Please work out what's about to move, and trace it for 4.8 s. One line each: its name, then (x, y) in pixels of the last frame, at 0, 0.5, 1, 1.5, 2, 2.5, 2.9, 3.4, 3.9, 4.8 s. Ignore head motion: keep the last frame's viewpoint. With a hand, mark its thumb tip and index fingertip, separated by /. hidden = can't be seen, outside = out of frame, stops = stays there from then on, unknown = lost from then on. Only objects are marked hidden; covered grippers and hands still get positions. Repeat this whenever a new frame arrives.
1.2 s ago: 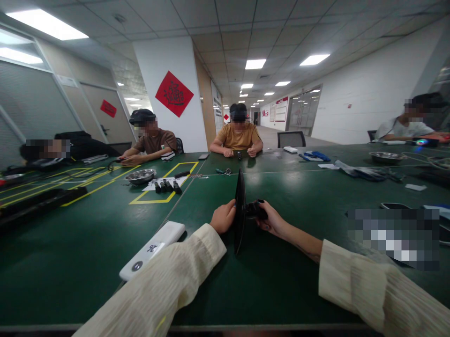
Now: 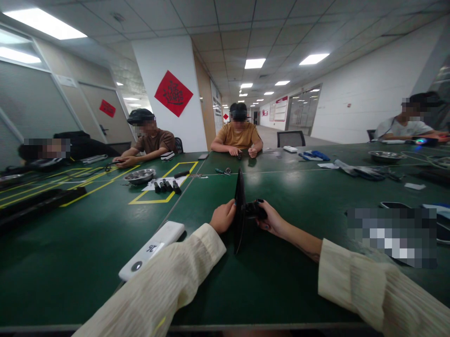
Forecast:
left hand: (235, 204)/(239, 206) (234, 204)/(238, 206) (234, 204)/(238, 207) (234, 205)/(237, 208) (235, 205)/(238, 207) (234, 205)/(238, 206) (235, 205)/(238, 207) (236, 204)/(236, 212) (235, 204)/(235, 215) (235, 203)/(234, 217)

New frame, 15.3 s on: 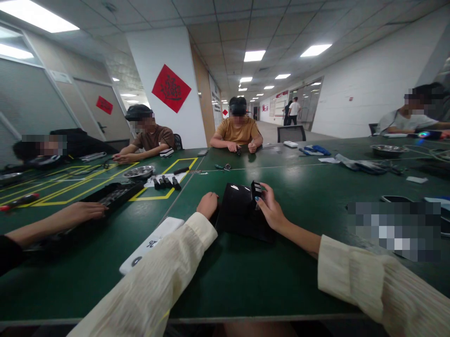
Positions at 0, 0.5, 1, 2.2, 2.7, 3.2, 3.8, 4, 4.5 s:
black monitor stand base: (245, 210) (242, 213) (241, 212) (242, 207) (243, 200) (261, 195) (302, 186) (313, 184) (325, 183)
right hand: (257, 198)/(260, 184) (251, 208)/(250, 189) (247, 225)/(250, 193) (221, 235)/(222, 215) (222, 226)/(218, 215) (235, 211)/(235, 203) (280, 189)/(281, 187) (296, 188)/(294, 185) (308, 187)/(306, 186)

